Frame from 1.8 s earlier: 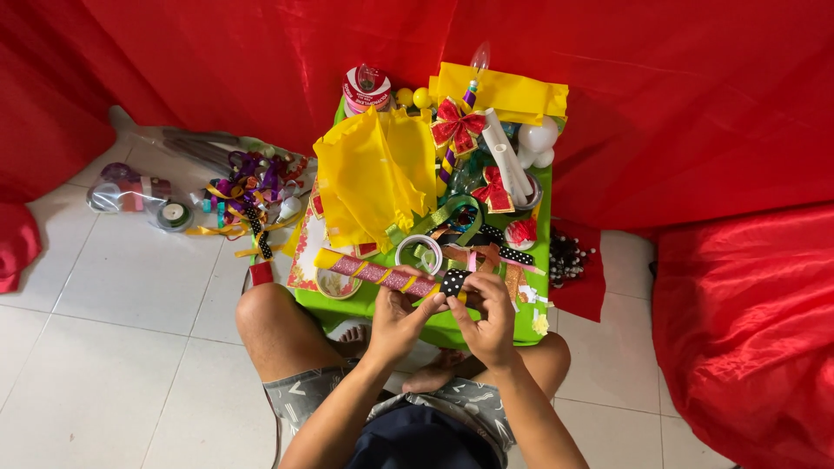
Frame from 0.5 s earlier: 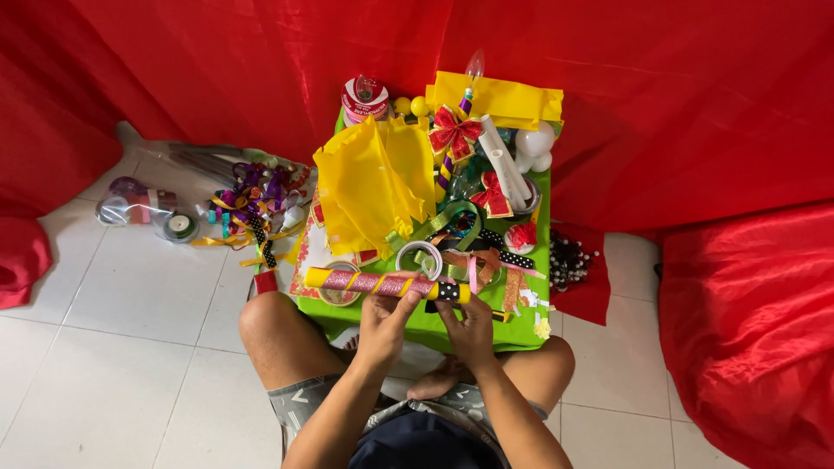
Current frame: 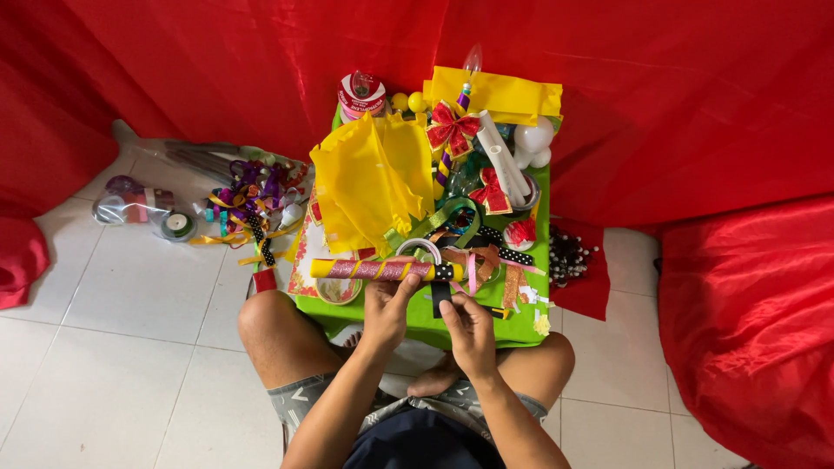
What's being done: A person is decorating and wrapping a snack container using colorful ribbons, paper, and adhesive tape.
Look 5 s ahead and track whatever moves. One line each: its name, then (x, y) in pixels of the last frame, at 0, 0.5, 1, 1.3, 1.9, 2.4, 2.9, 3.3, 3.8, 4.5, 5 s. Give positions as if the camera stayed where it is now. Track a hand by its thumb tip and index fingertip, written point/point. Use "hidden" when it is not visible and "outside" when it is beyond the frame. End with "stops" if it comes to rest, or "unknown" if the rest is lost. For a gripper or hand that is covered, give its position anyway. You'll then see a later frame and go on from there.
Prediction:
pink and yellow tube with polka-dot ribbon: (386, 271) (389, 284) (382, 287) (376, 271) (377, 253) (361, 253) (357, 263) (376, 281) (396, 286) stops
black craft knife: (494, 310) (494, 310) (494, 310) (494, 310) (494, 310) (494, 310) (494, 310) (494, 310) (494, 310) (457, 311) (453, 311)
left hand: (417, 276)/(417, 263) (424, 287)/(421, 273) (433, 294)/(430, 283) (432, 300)/(430, 283) (415, 290)/(426, 290) (410, 279)/(424, 277) (406, 291)/(420, 281) (387, 358)/(393, 328) (362, 335)/(367, 314) (353, 309)/(341, 292) (418, 298)/(409, 285)
right hand: (446, 306)/(437, 316) (462, 287)/(458, 299) (462, 296)/(453, 278) (447, 304)/(450, 277) (407, 314)/(415, 300) (405, 314)/(415, 292) (408, 321)/(415, 303) (445, 320)/(449, 301) (430, 333)/(439, 306) (470, 322)/(468, 312) (472, 324)/(468, 305)

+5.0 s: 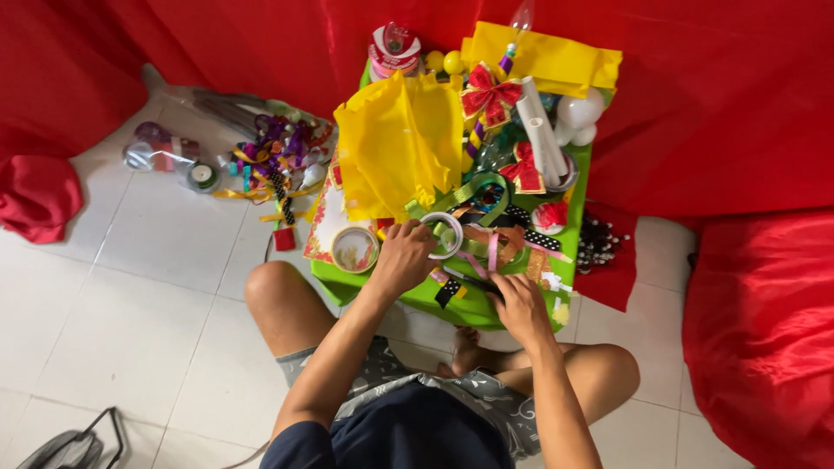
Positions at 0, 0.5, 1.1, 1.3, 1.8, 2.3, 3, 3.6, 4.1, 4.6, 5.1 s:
white tape roll: (442, 236) (442, 219) (445, 277) (454, 269) (457, 266) (481, 284) (478, 273) (471, 276) (484, 281) (505, 294) (441, 235)
black craft knife: (477, 283) (534, 286) (523, 272) (519, 279) (505, 305) (546, 266) (541, 280) (534, 291) (554, 291) (589, 265) (556, 302)
left hand: (438, 264)/(431, 250) (422, 236)/(426, 230) (413, 292)/(426, 265) (436, 280)/(436, 243) (467, 284)/(439, 241) (461, 315)/(472, 267) (437, 272)/(457, 263) (430, 271)/(446, 263) (437, 279)/(454, 272) (471, 319)/(489, 315) (421, 251)/(441, 253)
right hand: (491, 295)/(490, 276) (523, 280)/(525, 263) (472, 283)/(472, 263) (463, 290)/(472, 272) (455, 299)/(470, 290) (504, 278)/(495, 245) (467, 287)/(481, 263) (468, 286)/(481, 261) (482, 286)/(493, 263) (507, 289)/(500, 263) (501, 304)/(511, 264)

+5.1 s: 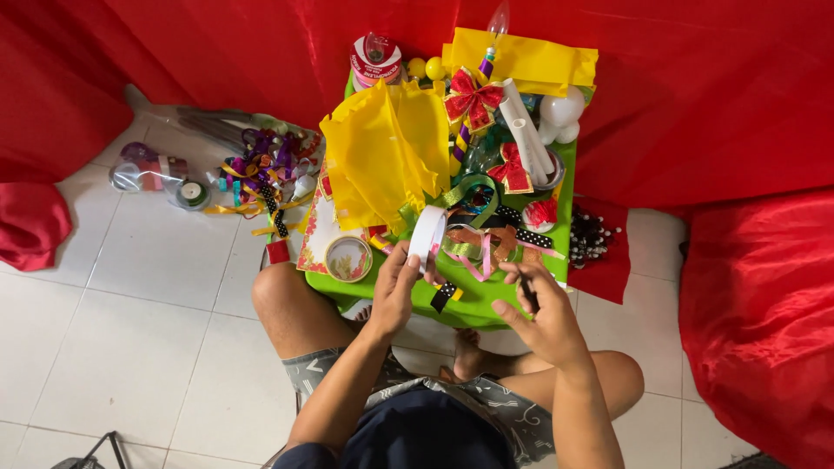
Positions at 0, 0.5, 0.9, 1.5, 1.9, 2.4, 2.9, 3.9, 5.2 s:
white tape roll: (426, 237) (426, 237) (431, 252) stops
black craft knife: (528, 292) (476, 303) (468, 303) (466, 304) (462, 302) (462, 302) (464, 299) (462, 296) (473, 290)
left hand: (413, 256)/(433, 257) (425, 273)/(436, 254) (436, 294)/(446, 269) stops
right hand: (494, 305)/(502, 264) (492, 319)/(483, 296) (486, 315)/(476, 294) (481, 315)/(469, 292) (478, 312)/(469, 292) (481, 315)/(471, 292) (475, 310)/(471, 292) (480, 304)/(476, 289) (481, 298)/(487, 284)

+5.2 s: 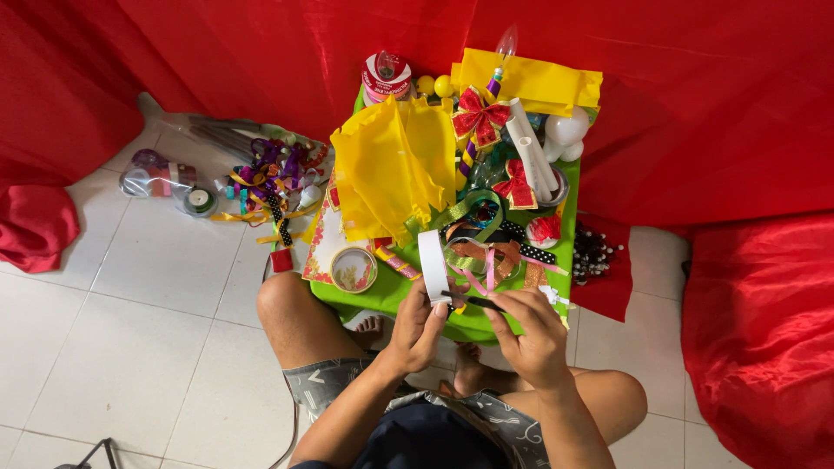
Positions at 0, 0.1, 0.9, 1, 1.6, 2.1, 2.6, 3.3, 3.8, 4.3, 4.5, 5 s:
pink and yellow tube with polka-dot ribbon: (408, 270) (408, 270) (408, 270) (408, 270) (408, 270) (408, 270) (408, 270) (408, 270) (408, 270) (428, 288) (428, 283) (423, 282)
white tape roll: (434, 266) (433, 268) (350, 263) (355, 264) (350, 278) stops
black craft knife: (478, 301) (492, 296) (527, 291) (520, 286) (512, 296) stops
small piece of white tape: hidden hidden hidden hidden (385, 291) (425, 309) (489, 303) (495, 316) (469, 328) (492, 321) (480, 319) (455, 318)
left hand: (445, 308)/(450, 280) (443, 307)/(451, 280) (375, 288)/(361, 271) (381, 292)/(367, 277) (388, 294)/(399, 289) (427, 311)/(430, 303) (422, 310)/(427, 295) (447, 312)/(455, 298) (425, 326)/(432, 322) (442, 295)/(439, 290) (439, 298)/(447, 285) (434, 320)/(435, 310)
right hand: (485, 310)/(492, 296) (496, 306)/(505, 290) (519, 301)/(530, 291) (514, 300)/(525, 289) (448, 308)/(445, 296) (435, 315)/(433, 310) (493, 309)/(487, 307) (501, 320)/(498, 312) (476, 328)/(472, 322) (498, 322)/(494, 318) (487, 319)/(485, 315) (458, 318)/(459, 311)

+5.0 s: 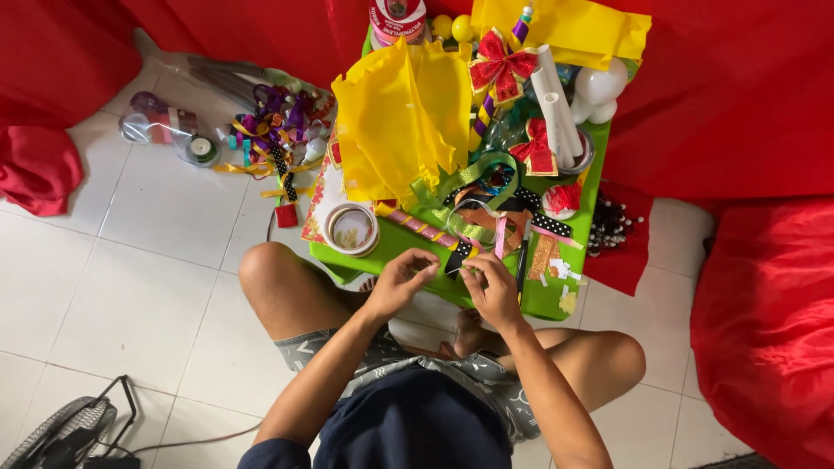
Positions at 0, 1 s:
small piece of white tape: (457, 270) (441, 303)
left hand: (435, 271)/(438, 260) (437, 310)/(436, 304)
right hand: (461, 269)/(462, 263) (452, 303)/(449, 285)

